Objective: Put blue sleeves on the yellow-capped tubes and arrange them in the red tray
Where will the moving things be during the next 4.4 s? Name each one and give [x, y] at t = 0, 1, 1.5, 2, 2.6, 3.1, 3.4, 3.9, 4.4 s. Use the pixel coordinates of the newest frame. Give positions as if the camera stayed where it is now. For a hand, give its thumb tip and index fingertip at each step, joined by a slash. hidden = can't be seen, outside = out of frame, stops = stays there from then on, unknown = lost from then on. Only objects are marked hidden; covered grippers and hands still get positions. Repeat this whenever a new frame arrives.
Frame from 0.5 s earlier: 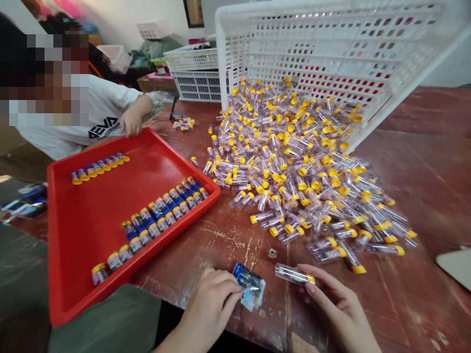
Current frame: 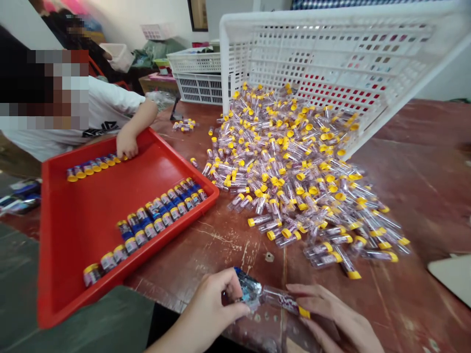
clear tube with yellow cap: [286, 302] [261, 321] [141, 233] [110, 237] stops
blue printed sleeve: [247, 290] [249, 324] [131, 238] [110, 240] stops
clear tube with yellow cap: hidden hidden hidden hidden hidden [284, 237] [282, 238] [274, 287] [258, 293]
left hand: [243, 309]/[239, 303] [269, 318]/[277, 340] [143, 234]/[147, 217] [103, 219]/[102, 219] [242, 300]/[239, 305] [241, 283]/[242, 292] [238, 282]/[230, 293] [245, 300]/[241, 305] [253, 310]/[258, 291]
right hand: [306, 315]/[296, 306] [262, 312]/[250, 300] unknown

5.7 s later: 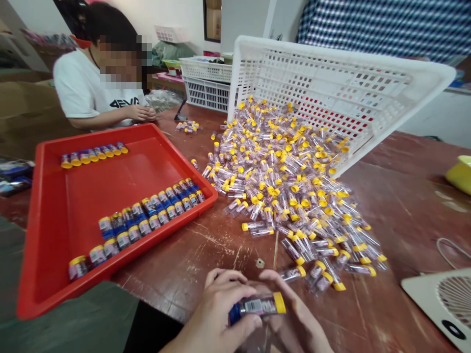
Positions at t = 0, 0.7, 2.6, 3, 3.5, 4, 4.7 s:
clear tube with yellow cap: [261, 306] [255, 302] [89, 235] stops
blue printed sleeve: [249, 309] [246, 311] [90, 238] stops
clear tube with yellow cap: [263, 232] [263, 232] [263, 232] [261, 233] [276, 262] [254, 314] [276, 303]
blue printed sleeve: hidden hidden [235, 292] [235, 292] [236, 292] [241, 293] [243, 301]
left hand: [257, 320]/[264, 305] [262, 298]/[262, 302] unknown
right hand: [293, 308]/[264, 276] [270, 315]/[265, 300] [297, 271]/[291, 264] [269, 233]/[265, 231] [286, 269]/[282, 257] [269, 316]/[263, 297] [289, 307]/[281, 291]

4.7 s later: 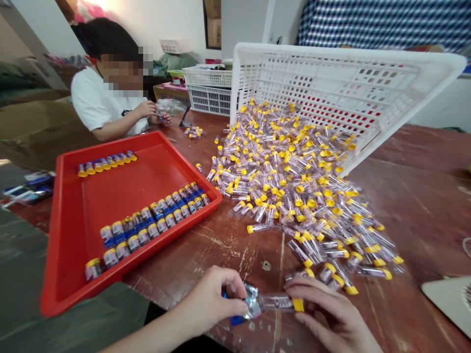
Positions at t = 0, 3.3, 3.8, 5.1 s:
clear tube with yellow cap: [260, 227] [260, 227] [253, 237] [255, 295]
blue printed sleeve: hidden [231, 298] [244, 291] [241, 296]
left hand: [247, 312]/[246, 304] [160, 240]/[153, 249] [236, 305]/[236, 305] [255, 311]/[260, 296]

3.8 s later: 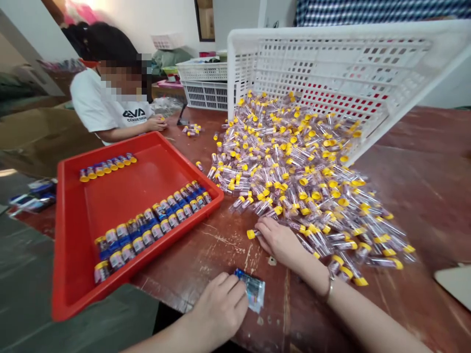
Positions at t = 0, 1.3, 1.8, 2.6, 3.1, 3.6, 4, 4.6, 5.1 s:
clear tube with yellow cap: [258, 233] [262, 292] [265, 303] [269, 312] [186, 172] [184, 172] [190, 180] stops
blue printed sleeve: [250, 288] [248, 294] [253, 302] [258, 315] [188, 176] [186, 175] [192, 183] stops
clear tube with yellow cap: [307, 271] [307, 271] [307, 271] [307, 271] [307, 271] [307, 271] [302, 269] [295, 284] [285, 305]
left hand: [244, 302]/[243, 302] [262, 308]/[267, 293] [275, 304]/[269, 295] [273, 326]/[276, 317] [194, 168]/[194, 171] [193, 173]/[192, 173] [244, 302]/[249, 292] [249, 300]/[246, 307] [258, 306]/[258, 306]
right hand: [260, 235]/[256, 230] [280, 297]/[269, 282] [272, 306]/[254, 309] [267, 310]/[248, 301] unknown

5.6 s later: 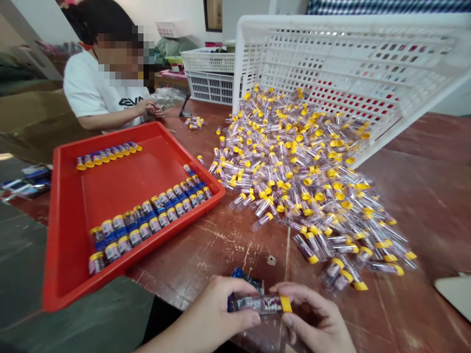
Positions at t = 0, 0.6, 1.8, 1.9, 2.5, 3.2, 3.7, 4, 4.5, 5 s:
red plastic tray: [129, 198] [129, 198] [126, 192] [126, 191] [135, 183] [144, 187] stops
clear tube with yellow cap: [268, 305] [264, 326] [179, 174] [180, 175] [189, 178] stops
blue printed sleeve: [247, 305] [250, 334] [183, 179] [183, 179] [192, 183] stops
clear tube with yellow cap: hidden hidden hidden hidden hidden [259, 222] [295, 277] [287, 300] [289, 298] [265, 304]
blue printed sleeve: hidden hidden [242, 287] [242, 287] [242, 287] [249, 289] [251, 291] [252, 291] [252, 294] [248, 304]
left hand: [254, 320]/[257, 299] [284, 326]/[287, 333] [180, 165]/[178, 171] [183, 166]/[180, 172] [190, 167]/[187, 168] [241, 306]/[245, 302] [248, 297]/[243, 303] [252, 302]/[248, 302] [253, 308]/[256, 304] [259, 323]/[264, 299]
right hand: [283, 315]/[279, 292] [267, 327]/[255, 307] [200, 213]/[211, 206] [198, 215]/[211, 208] [199, 233]/[201, 216] [265, 227]/[259, 225] [307, 282]/[303, 267] [303, 315]/[295, 297] [308, 307]/[302, 289] [287, 312]/[279, 292]

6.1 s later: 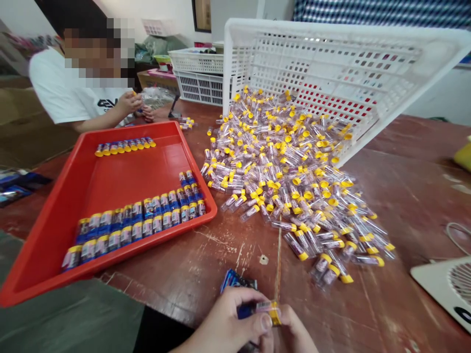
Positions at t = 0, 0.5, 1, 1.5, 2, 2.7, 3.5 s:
clear tube with yellow cap: [263, 313] [220, 230] [171, 180] [171, 184] stops
blue printed sleeve: [249, 312] [210, 231] [172, 185] stops
clear tube with yellow cap: [296, 246] [296, 246] [296, 246] [295, 249] [290, 278] [274, 293] [263, 303]
blue printed sleeve: hidden [238, 293] [238, 293] [243, 289] [243, 287] [244, 294] [253, 303]
left hand: [270, 317]/[262, 300] [227, 236]/[228, 234] [180, 173]/[174, 174] [236, 309]/[239, 308] [234, 294]/[236, 304] [247, 301]/[250, 295] [279, 321]/[276, 302]

